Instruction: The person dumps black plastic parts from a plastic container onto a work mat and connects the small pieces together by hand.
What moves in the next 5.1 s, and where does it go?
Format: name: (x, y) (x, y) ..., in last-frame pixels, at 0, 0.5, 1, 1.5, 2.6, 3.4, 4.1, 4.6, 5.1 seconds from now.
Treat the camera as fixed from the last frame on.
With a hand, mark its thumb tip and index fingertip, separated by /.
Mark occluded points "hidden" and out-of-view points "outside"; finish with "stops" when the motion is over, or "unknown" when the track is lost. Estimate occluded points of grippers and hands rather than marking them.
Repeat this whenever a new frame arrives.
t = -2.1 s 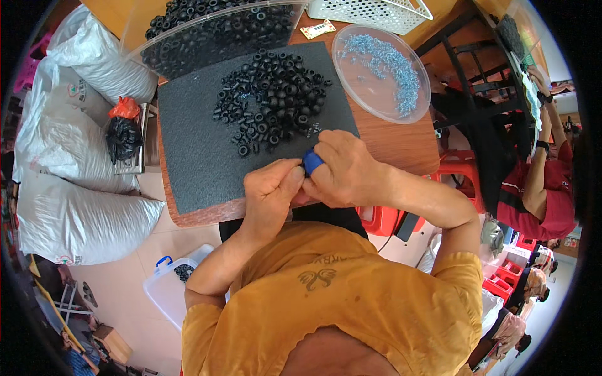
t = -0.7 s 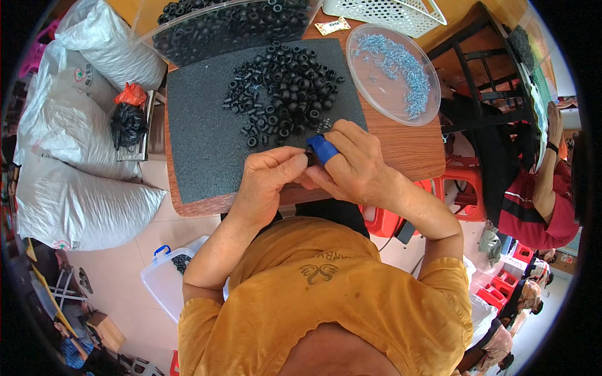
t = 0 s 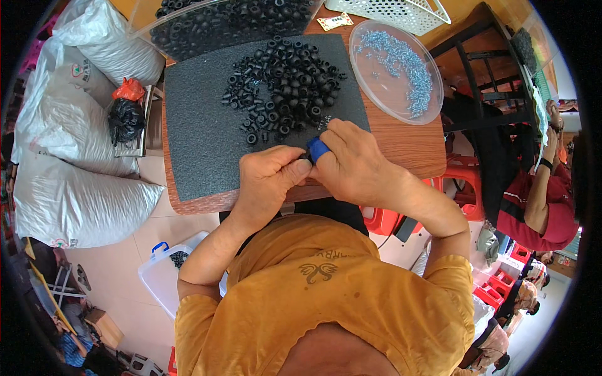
black plastic ball joint piece: (307, 157) (305, 156) (306, 153) (305, 151) (308, 149) (302, 145) (305, 137) (305, 143) (306, 149)
left hand: (308, 164)/(307, 160) (309, 166)/(303, 156) (311, 165)/(305, 153) (309, 159)/(303, 149) (307, 156)/(306, 142) (297, 147)/(300, 142) (298, 140)/(301, 133) (298, 144)/(304, 144) (292, 144)/(305, 147)
right hand: (325, 171)/(334, 165) (321, 163)/(333, 162) (316, 160)/(332, 154) (316, 152)/(321, 144) (320, 149)/(318, 143) (318, 158)/(329, 146) (302, 154)/(315, 137) (308, 159)/(325, 154) (306, 157)/(326, 153)

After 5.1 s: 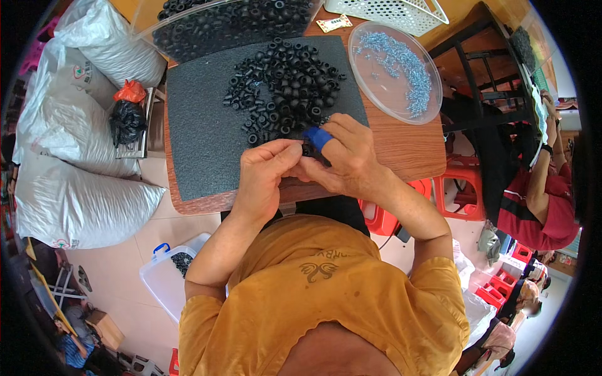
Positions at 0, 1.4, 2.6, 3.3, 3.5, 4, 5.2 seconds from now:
black plastic ball joint piece: (308, 149) (317, 166) hidden hidden hidden hidden hidden
round black plastic socket: (252, 139) (252, 139) (252, 139) (253, 143) (266, 147) (299, 158) (294, 160)
left hand: (293, 143)/(307, 147) (312, 158)/(320, 171) (239, 135)/(234, 123) (251, 147)/(248, 137) (259, 144)/(263, 135) (298, 162)/(301, 147) (292, 162)/(296, 151)
right hand: (307, 156)/(327, 152) (320, 174)/(343, 174) outside (402, 1)/outside (330, 119)/(330, 108) (311, 166)/(317, 155) (342, 126)/(344, 116)

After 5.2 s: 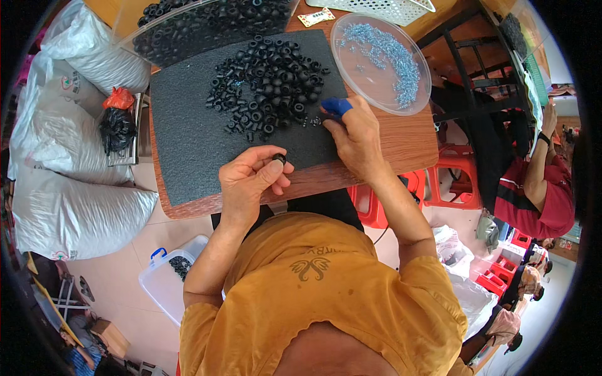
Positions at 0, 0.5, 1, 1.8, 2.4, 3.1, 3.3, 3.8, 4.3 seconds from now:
round black plastic socket: (279, 159) hidden hidden hidden hidden (278, 148) (281, 150) (287, 148) (283, 155)
left hand: (278, 161)/(281, 150) (282, 156)/(286, 147) (295, 147)/(295, 138) (291, 133)/(283, 141) (276, 136)/(282, 141) (263, 135)/(276, 136) (270, 142)/(275, 137) (282, 151)/(279, 141) (285, 160)/(284, 144)
right hand: (328, 121)/(329, 111) (319, 129)/(321, 118) (305, 142)/(306, 129) (306, 135)/(305, 122) (305, 141)/(309, 129) (293, 154)/(297, 137) stops

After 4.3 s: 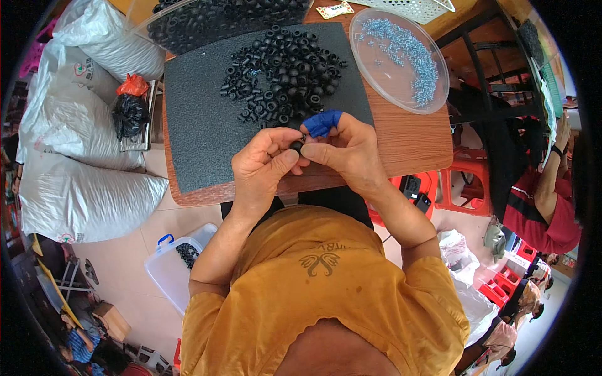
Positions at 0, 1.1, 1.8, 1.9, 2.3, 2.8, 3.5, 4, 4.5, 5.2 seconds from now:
round black plastic socket: (296, 148) (291, 149) (240, 157) (236, 158) (232, 152) (246, 123) (270, 133) (278, 134) (278, 136) (281, 140)
small black plastic insert: hidden hidden hidden hidden hidden hidden (280, 129) (289, 132) (290, 134) (287, 141)
left hand: (298, 152)/(298, 137) (292, 155)/(293, 140) (238, 161)/(238, 145) (233, 162)/(234, 147) (228, 155)/(229, 143) (243, 126)/(247, 115) (264, 136)/(270, 121) (273, 138)/(278, 123) (270, 139)/(282, 127) (281, 143)/(284, 130)
right hand: (307, 146)/(309, 131) (300, 149)/(304, 150) (254, 126)/(261, 122) (244, 132)/(248, 125) (241, 124)/(245, 120) (258, 129)/(261, 111) (287, 131)/(293, 107) (297, 135)/(303, 115) (299, 134)/(304, 116) (300, 142)/(298, 124)

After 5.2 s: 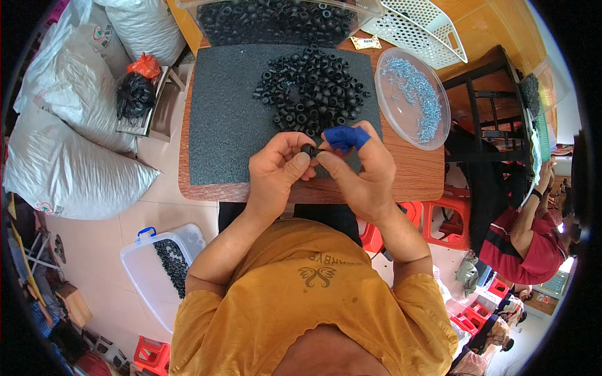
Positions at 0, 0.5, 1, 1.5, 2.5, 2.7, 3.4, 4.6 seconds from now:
round black plastic socket: (308, 150) (310, 150) (312, 146) (312, 148) hidden hidden (322, 156) (326, 165)
left hand: (309, 153)/(311, 142) (309, 152)/(310, 138) (314, 151)/(315, 137) (317, 154)/(316, 143) (317, 141)/(321, 141) (318, 143)/(321, 145) (312, 153)/(320, 161) (319, 159)/(324, 166)
right hand: (327, 156)/(330, 138) (324, 151)/(329, 135) (329, 148)/(334, 137) (327, 151)/(327, 139) (316, 156)/(330, 150) (318, 158)/(337, 158) (322, 162)/(343, 163) (325, 165)/(346, 170)

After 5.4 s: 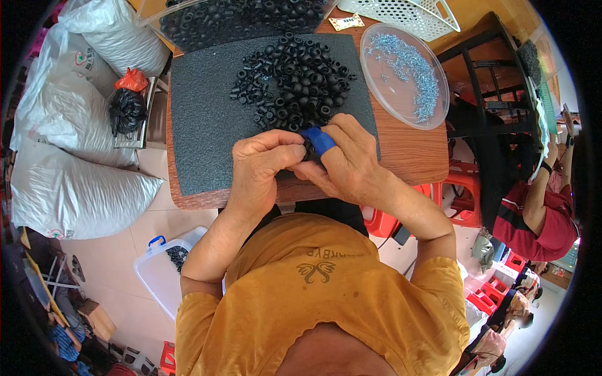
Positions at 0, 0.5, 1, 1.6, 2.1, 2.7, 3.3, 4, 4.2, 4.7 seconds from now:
round black plastic socket: (309, 150) (308, 150) (311, 154) (315, 161) (314, 155) (308, 154) (307, 151) (314, 153) (317, 154) (322, 156)
left hand: (299, 151)/(306, 143) (300, 152)/(306, 146) (304, 153)/(312, 151) (308, 155)/(313, 160) (304, 154)/(312, 152) (305, 155)/(308, 151) (300, 151)/(307, 149) (308, 149)/(312, 152) (312, 157)/(313, 162) (314, 148)/(323, 157)
right hand: (304, 161)/(316, 142) (308, 165)/(318, 144) (311, 166)/(328, 157) (309, 170)/(334, 164) (311, 168)/(325, 152) (311, 168)/(320, 151) (306, 164)/(325, 155) (314, 163)/(332, 164) (317, 169)/(337, 173) (321, 163)/(345, 164)

